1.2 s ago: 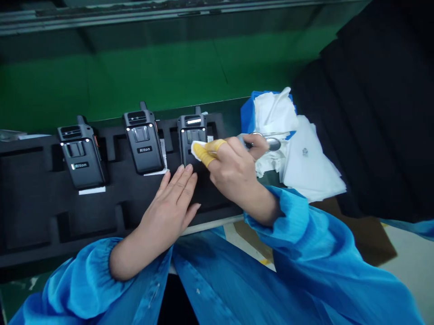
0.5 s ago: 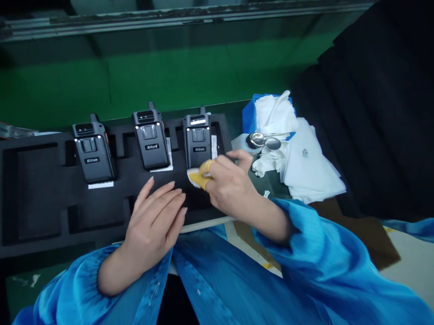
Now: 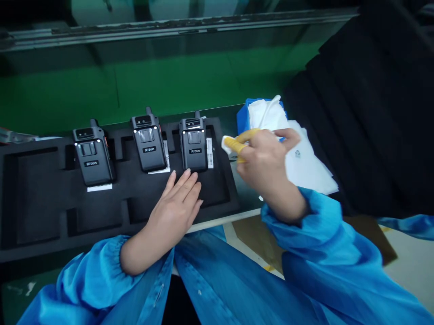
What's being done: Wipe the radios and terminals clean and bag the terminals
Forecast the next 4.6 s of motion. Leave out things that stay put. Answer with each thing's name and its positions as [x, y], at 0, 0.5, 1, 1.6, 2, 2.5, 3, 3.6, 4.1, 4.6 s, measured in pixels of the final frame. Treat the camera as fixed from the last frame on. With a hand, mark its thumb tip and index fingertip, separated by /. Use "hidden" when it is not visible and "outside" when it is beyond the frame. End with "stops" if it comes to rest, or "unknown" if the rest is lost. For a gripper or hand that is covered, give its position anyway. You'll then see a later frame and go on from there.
small white cleaning wipe: [227, 144] [247, 139] [138, 124] [155, 120] [140, 130] [164, 115] [157, 122] [144, 151] [142, 152] [170, 140]
left hand: [201, 198]/[203, 184] [164, 198]/[164, 180] [167, 196]/[162, 173] [163, 193]/[164, 173] stops
right hand: [241, 150]/[228, 152] [258, 144]/[246, 146] [148, 123]/[151, 134] [165, 124]/[163, 134] [152, 125]/[152, 135] [170, 114]/[175, 128] [164, 124]/[165, 133] [154, 153]/[160, 161] [153, 154]/[160, 164] [177, 145]/[178, 157]

